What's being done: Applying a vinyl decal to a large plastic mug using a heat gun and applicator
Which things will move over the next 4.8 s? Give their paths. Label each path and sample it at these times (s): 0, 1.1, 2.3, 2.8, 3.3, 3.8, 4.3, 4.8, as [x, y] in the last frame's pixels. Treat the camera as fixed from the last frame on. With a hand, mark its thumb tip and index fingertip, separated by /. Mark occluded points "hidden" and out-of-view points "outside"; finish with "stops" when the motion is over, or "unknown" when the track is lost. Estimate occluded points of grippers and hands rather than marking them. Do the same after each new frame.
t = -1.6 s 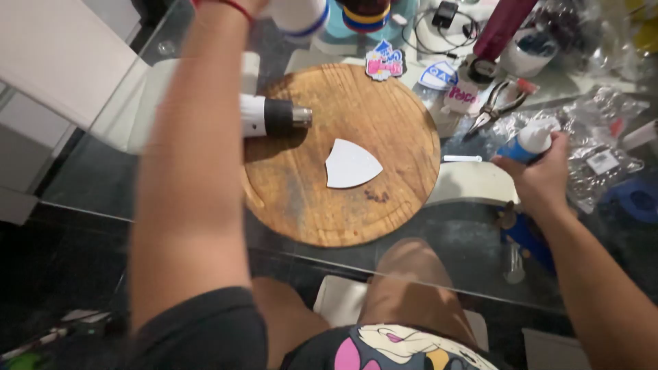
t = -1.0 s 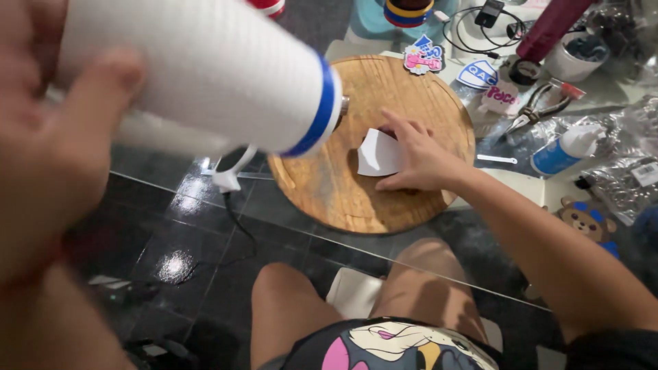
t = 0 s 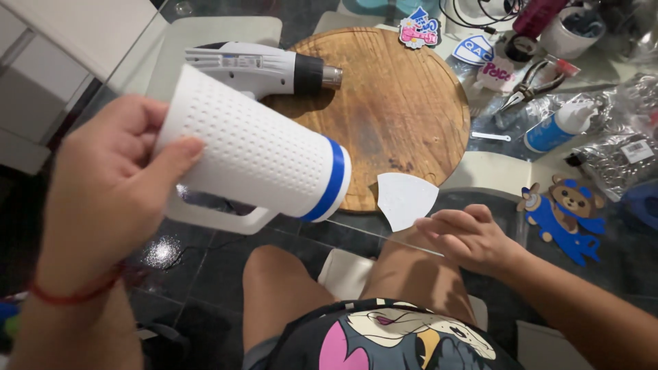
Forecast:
large white mug with blue stripe: [255, 149] [407, 178] [405, 177] [402, 175] [403, 174] [404, 174] [403, 176] [425, 178]
large blue and white QAC shield decal: [405, 197] [415, 149] [398, 156] [396, 157] [396, 155] [398, 154] [398, 153] [432, 171]
left hand: [199, 144]/[193, 139] [372, 114]/[377, 125] [369, 168]/[375, 99] [374, 171]/[386, 121] [376, 168]/[386, 118] [380, 161]/[389, 113] [379, 166]/[387, 114] [409, 185]/[428, 85]
right hand: [427, 233]/[426, 229] [439, 137]/[473, 120] [415, 145]/[444, 120] [413, 150]/[440, 123] [414, 146]/[444, 122] [416, 145]/[445, 121] [414, 141]/[402, 119] [435, 191]/[410, 155]

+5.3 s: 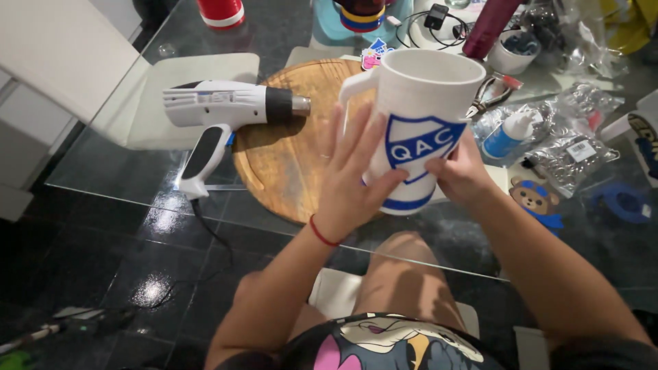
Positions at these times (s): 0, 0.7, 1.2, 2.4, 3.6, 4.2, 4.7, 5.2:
large white mug with blue stripe: [422, 128] [421, 133] [432, 137] [446, 137] [443, 135] [448, 134] stops
large blue and white QAC shield decal: [422, 146] [420, 154] [432, 154] [440, 161] [439, 156] [436, 156] [436, 157] [448, 149]
left hand: [404, 171]/[380, 121] [418, 184]/[392, 126] [434, 189]/[404, 134] [443, 173]/[411, 122] [446, 216]/[399, 124] [415, 179]/[408, 114] [424, 176]/[406, 115] [428, 181]/[400, 134]
right hand: [425, 164]/[411, 125] [441, 129]/[422, 105] [460, 130]/[424, 113] [473, 126]/[441, 113] [482, 141]/[442, 109] [473, 143]/[455, 105] [475, 151]/[451, 100] [484, 131]/[435, 112]

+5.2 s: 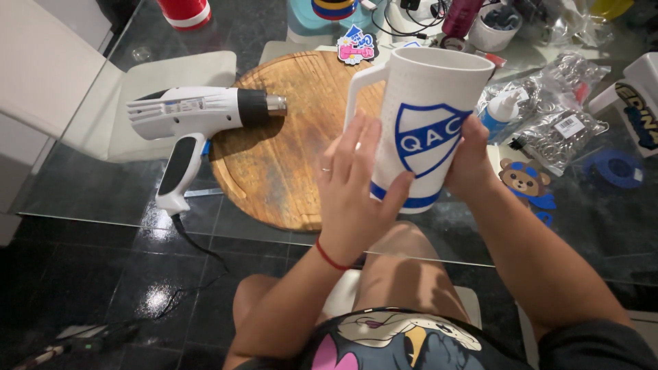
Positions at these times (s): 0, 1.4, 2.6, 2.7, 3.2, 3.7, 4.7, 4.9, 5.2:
large white mug with blue stripe: [428, 125] [352, 33] [472, 92] [470, 97] [480, 100] [443, 118] [403, 152] [398, 158] [403, 161]
large blue and white QAC shield decal: [429, 138] [358, 24] [444, 124] [439, 126] [449, 129] [448, 129] [421, 121] [423, 130] [425, 143]
left hand: [411, 174]/[376, 127] outside/[277, 2] [499, 137]/[420, 57] [485, 137]/[415, 71] [503, 141]/[426, 67] [475, 125]/[429, 62] [438, 143]/[447, 97] [443, 157]/[447, 98] [442, 161]/[448, 90]
right hand: [465, 116]/[414, 99] [508, 79]/[458, 72] [505, 133]/[486, 130] [496, 118]/[479, 120] [509, 138]/[489, 102] [477, 128]/[442, 104] [456, 114]/[420, 88] [443, 120]/[410, 99] [434, 124]/[405, 105]

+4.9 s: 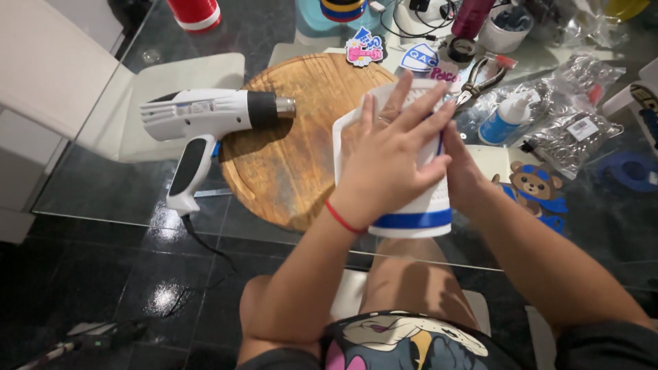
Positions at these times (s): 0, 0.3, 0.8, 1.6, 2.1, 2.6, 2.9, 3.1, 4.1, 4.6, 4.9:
large white mug with blue stripe: [406, 161] [411, 164] [425, 160] [412, 155] [402, 155] [403, 152] [405, 147] stops
large blue and white QAC shield decal: [432, 133] [434, 146] [448, 132] [422, 133] [407, 138] [407, 132] [411, 131] [411, 130] [408, 127] [411, 126] [428, 126]
left hand: [452, 161]/[457, 101] [452, 164]/[458, 93] [475, 160]/[462, 79] [445, 173]/[444, 98] [422, 180]/[423, 87] [423, 170]/[423, 89] [395, 157]/[392, 115] [394, 156]/[392, 117] [424, 168]/[388, 112] [427, 170]/[397, 81] [425, 166]/[404, 129]
right hand: [452, 123]/[418, 101] [443, 127]/[413, 108] [461, 109]/[424, 91] [442, 108]/[410, 105] [429, 115]/[392, 122] [427, 112]/[391, 122] [432, 109]/[395, 120] [431, 109]/[393, 117] [429, 109]/[393, 121] [430, 107]/[396, 117] [432, 106]/[425, 152]

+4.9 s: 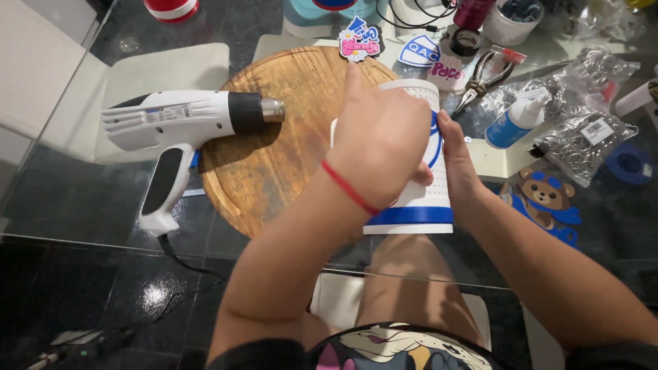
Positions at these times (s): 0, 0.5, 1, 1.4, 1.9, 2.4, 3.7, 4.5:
large white mug with blue stripe: [407, 157] [406, 159] [405, 159] [405, 158] [404, 158] [403, 159] [415, 178] [419, 178]
large blue and white QAC shield decal: [433, 136] [435, 147] [434, 147] [434, 146] [430, 136] [425, 125] [420, 185] [429, 178]
left hand: [430, 180]/[406, 139] [413, 179]/[415, 135] [422, 180]/[412, 135] [422, 180]/[411, 132] [440, 156]/[422, 123] [439, 163]/[409, 117] [414, 149]/[358, 65] [405, 184]/[365, 77]
right hand: [437, 113]/[430, 166] [434, 113]/[415, 142] [435, 114]/[410, 143] [435, 112]/[403, 138] [418, 170]/[423, 114] [443, 119]/[409, 119] [460, 168]/[410, 117] [462, 171]/[407, 136]

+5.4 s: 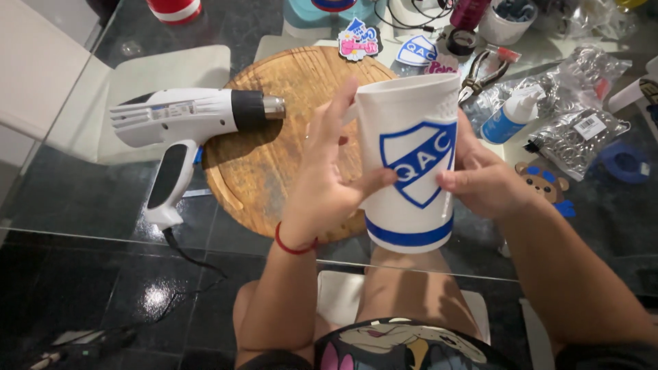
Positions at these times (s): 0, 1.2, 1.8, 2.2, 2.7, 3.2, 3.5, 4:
large white mug with blue stripe: [409, 162] [413, 165] [413, 166] [415, 145] [404, 101] [403, 98] [453, 112] [478, 150]
large blue and white QAC shield decal: [418, 161] [424, 168] [424, 167] [425, 155] [417, 108] [419, 102] [475, 150] hidden
left hand: [397, 171]/[353, 81] [405, 178]/[364, 86] [405, 178]/[366, 87] [392, 136]/[361, 62] [342, 27]/[351, 38] [342, 30]/[349, 41] [434, 162]/[408, 111] [446, 205]/[447, 95]
right hand: [439, 180]/[423, 102] [441, 184]/[435, 105] [437, 183]/[436, 102] [469, 124]/[435, 102] [498, 89]/[431, 55] [403, 143]/[453, 79] [524, 116]/[500, 81] [554, 168]/[472, 104]

